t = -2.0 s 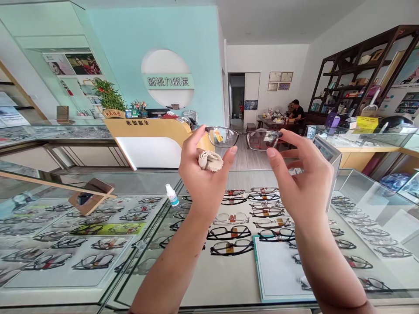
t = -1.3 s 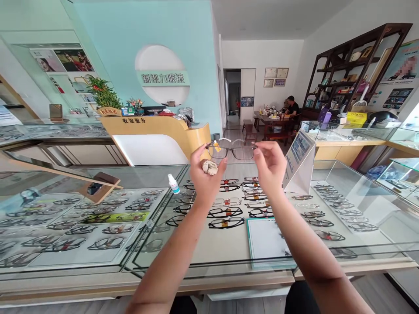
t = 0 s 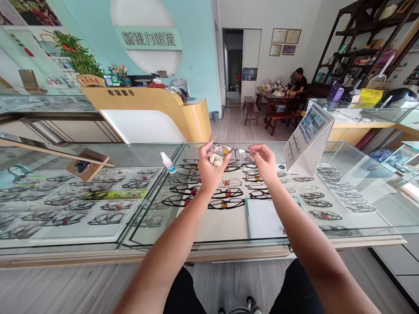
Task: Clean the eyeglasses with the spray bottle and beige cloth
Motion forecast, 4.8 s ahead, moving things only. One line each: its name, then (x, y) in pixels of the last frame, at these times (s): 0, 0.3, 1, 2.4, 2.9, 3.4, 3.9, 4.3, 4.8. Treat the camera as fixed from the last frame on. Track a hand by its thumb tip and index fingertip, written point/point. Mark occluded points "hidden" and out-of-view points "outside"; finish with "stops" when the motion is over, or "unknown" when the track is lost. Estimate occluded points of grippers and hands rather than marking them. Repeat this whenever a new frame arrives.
beige cleaning cloth: (215, 160) (224, 163) (228, 163) (223, 171) (224, 171) (225, 170) (226, 167) (223, 160) (221, 157)
left hand: (231, 154)/(213, 142) (238, 161)/(225, 145) (239, 160)/(235, 163) (218, 175)/(224, 175) (219, 174)/(225, 174) (224, 173)/(229, 171) (225, 170)/(231, 169) (226, 161)/(232, 156) (232, 157)/(235, 156)
right hand: (250, 152)/(249, 151) (241, 158)/(241, 159) (241, 157)/(239, 159) (248, 153)/(255, 168) (246, 154)/(255, 168) (245, 155)/(253, 169) (244, 156)/(252, 170) (240, 158)/(244, 167) (239, 159)/(240, 162)

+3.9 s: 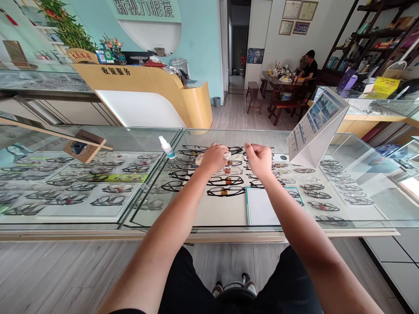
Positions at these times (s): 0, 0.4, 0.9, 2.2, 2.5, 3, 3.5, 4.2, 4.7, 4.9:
black-framed eyeglasses: hidden (234, 140) (240, 140) (233, 140) (237, 142) (238, 143) (221, 132) (248, 142) stops
beige cleaning cloth: (227, 155) (225, 147) (223, 143) (220, 143) (222, 145) (224, 146) (206, 137) (219, 150) (192, 148) (190, 152)
left hand: (225, 158)/(231, 157) (227, 149)/(233, 144) (233, 145)/(236, 144) (230, 143)/(228, 145) (233, 146)/(231, 149) (237, 146)/(232, 149) (224, 133)/(219, 137) (232, 148)/(232, 141) (199, 145)/(192, 135) (192, 144)/(190, 139)
right hand: (246, 144)/(253, 159) (241, 147)/(245, 155) (240, 147)/(241, 150) (253, 140)/(254, 134) (240, 146)/(250, 130) (248, 152)/(253, 129) (241, 148)/(244, 147) (236, 150)/(236, 144) stops

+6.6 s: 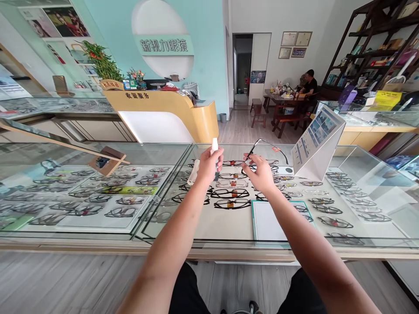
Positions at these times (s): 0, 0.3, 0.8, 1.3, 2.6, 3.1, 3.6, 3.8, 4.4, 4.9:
small white spray bottle: (215, 153) (217, 157) (218, 157) (221, 159) (234, 164) (192, 148) (170, 158) (172, 159) (173, 163) (173, 163)
left hand: (224, 149)/(220, 150) (223, 145)/(222, 153) (210, 137)/(223, 153) (214, 137)/(224, 156) (239, 157)/(235, 169) (205, 145)/(200, 146) (189, 153)/(182, 150) (185, 158)/(178, 155) (179, 155)/(163, 149) (199, 168)/(197, 162)
right hand: (243, 164)/(242, 158) (243, 164)/(242, 158) (245, 162)/(242, 158) (246, 161)/(242, 168) (249, 154)/(240, 159) (249, 154)/(241, 159) (250, 156)/(242, 160) (249, 156)/(242, 160) (248, 157)/(242, 163) (247, 158)/(244, 167)

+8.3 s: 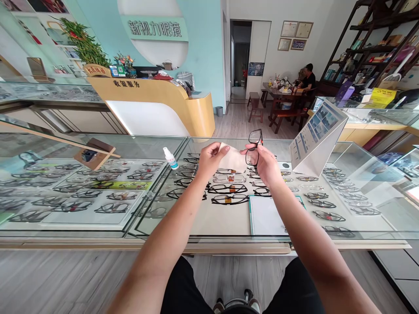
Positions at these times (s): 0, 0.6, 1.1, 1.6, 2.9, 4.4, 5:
black-framed eyeglasses: (254, 147) (255, 146) (254, 147) (257, 147) (251, 150) (243, 160) (241, 161)
beige cleaning cloth: (232, 159) (235, 159) (235, 160) (236, 157) (231, 158) (227, 163) (226, 165)
left hand: (232, 146)/(225, 154) (231, 146)/(228, 154) (235, 149)/(233, 153) (238, 153)/(233, 156) (229, 146)/(226, 150) (230, 149)/(230, 153) (231, 147)/(223, 157)
right hand: (256, 145)/(247, 149) (259, 144)/(249, 146) (258, 144)/(248, 147) (261, 142)/(251, 144) (252, 148)/(245, 155) (239, 159)/(235, 167) (236, 162)/(232, 169)

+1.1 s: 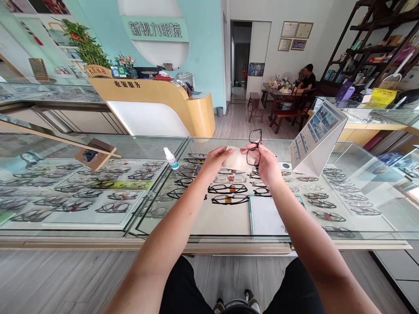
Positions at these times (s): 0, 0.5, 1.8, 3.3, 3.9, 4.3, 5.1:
black-framed eyeglasses: (254, 147) (258, 147) (251, 150) (243, 160) (242, 161) (247, 155) (239, 161)
beige cleaning cloth: (236, 160) (236, 157) (231, 158) (227, 163) (227, 165) (223, 156) (237, 152)
left hand: (235, 149)/(233, 153) (238, 153)/(234, 156) (230, 146)/(226, 150) (230, 149)/(230, 153) (232, 147)/(223, 157) (220, 140)/(214, 151) (234, 148)/(224, 154)
right hand: (258, 144)/(248, 147) (261, 142)/(251, 144) (252, 148)/(246, 155) (239, 159)/(235, 167) (236, 162)/(232, 169) (242, 154)/(237, 162) (234, 162)/(230, 169)

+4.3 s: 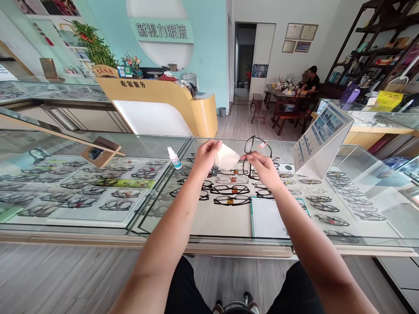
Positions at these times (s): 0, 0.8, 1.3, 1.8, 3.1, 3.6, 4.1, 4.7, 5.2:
black-framed eyeglasses: (250, 156) (242, 162) (242, 161) (242, 161) (240, 164) (239, 164) (243, 163) stops
beige cleaning cloth: (227, 157) (240, 153) (244, 150) (242, 149) (238, 154) stops
left hand: (224, 140)/(217, 152) (237, 149)/(227, 155) (241, 151)/(231, 157) (237, 148)/(237, 157) (243, 159)/(237, 162) (242, 153)/(238, 158) (235, 149)/(232, 159) (243, 158)/(239, 156) (235, 150)/(231, 159)
right hand: (245, 155)/(240, 162) (237, 162)/(233, 170) (237, 162)/(234, 170) (237, 162)/(233, 171) (240, 163)/(234, 175) (238, 165)/(234, 177) (242, 164)/(239, 174) (241, 164)/(236, 175) (243, 161)/(239, 173)

